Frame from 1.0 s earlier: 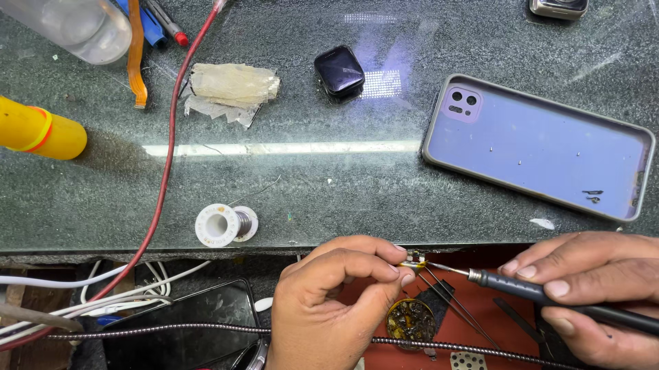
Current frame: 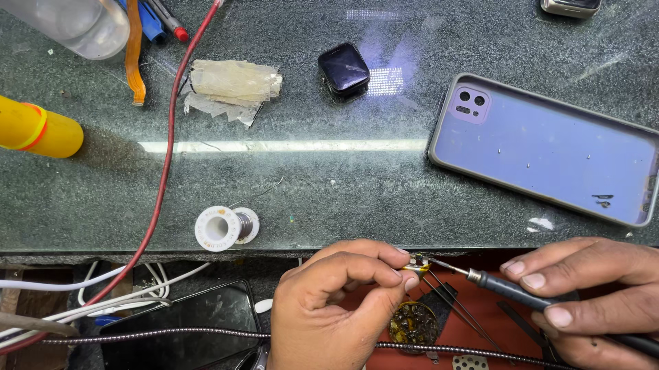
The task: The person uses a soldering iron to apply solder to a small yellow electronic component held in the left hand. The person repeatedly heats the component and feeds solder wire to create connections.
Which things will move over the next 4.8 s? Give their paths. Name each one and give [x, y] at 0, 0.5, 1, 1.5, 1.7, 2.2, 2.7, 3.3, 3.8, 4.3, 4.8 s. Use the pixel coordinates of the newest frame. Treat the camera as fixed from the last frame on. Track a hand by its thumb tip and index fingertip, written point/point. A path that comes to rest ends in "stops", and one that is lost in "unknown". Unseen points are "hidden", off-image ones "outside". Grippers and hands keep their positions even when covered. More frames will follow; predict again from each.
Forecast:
right hand: [560, 310]/[549, 304] [537, 324]/[544, 307] [534, 323]/[543, 306] [537, 320]/[545, 303] [536, 321]/[544, 303] [534, 324]/[545, 307] [535, 324]/[547, 310] [538, 328]/[542, 308] [538, 328]/[540, 310] [535, 325]/[542, 308] [542, 326]/[541, 308]

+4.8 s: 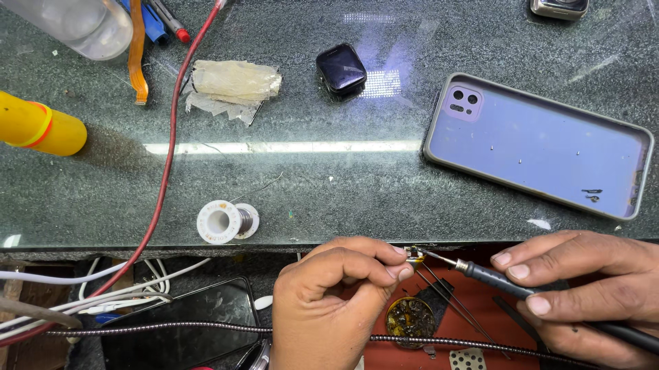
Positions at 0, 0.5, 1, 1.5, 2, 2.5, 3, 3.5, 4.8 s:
black soldering iron: [528, 295] [527, 295] [527, 294] [548, 281] [548, 244] [469, 201] [463, 193] [462, 192] [528, 283]
left hand: [398, 271]/[389, 281] [396, 271]/[388, 282] [396, 270]/[388, 281] [398, 270]/[387, 282] [403, 275]/[391, 286] [397, 272]/[393, 281] [397, 271]/[392, 280] [396, 270]/[392, 280] [387, 265]/[376, 276]
right hand: [535, 320]/[534, 302] [535, 316]/[534, 300] [536, 314]/[533, 299] [561, 296]/[567, 272] [562, 262]/[564, 232] [428, 204]/[429, 184] [419, 200]/[418, 177] [420, 200]/[418, 176] [526, 291]/[537, 282]

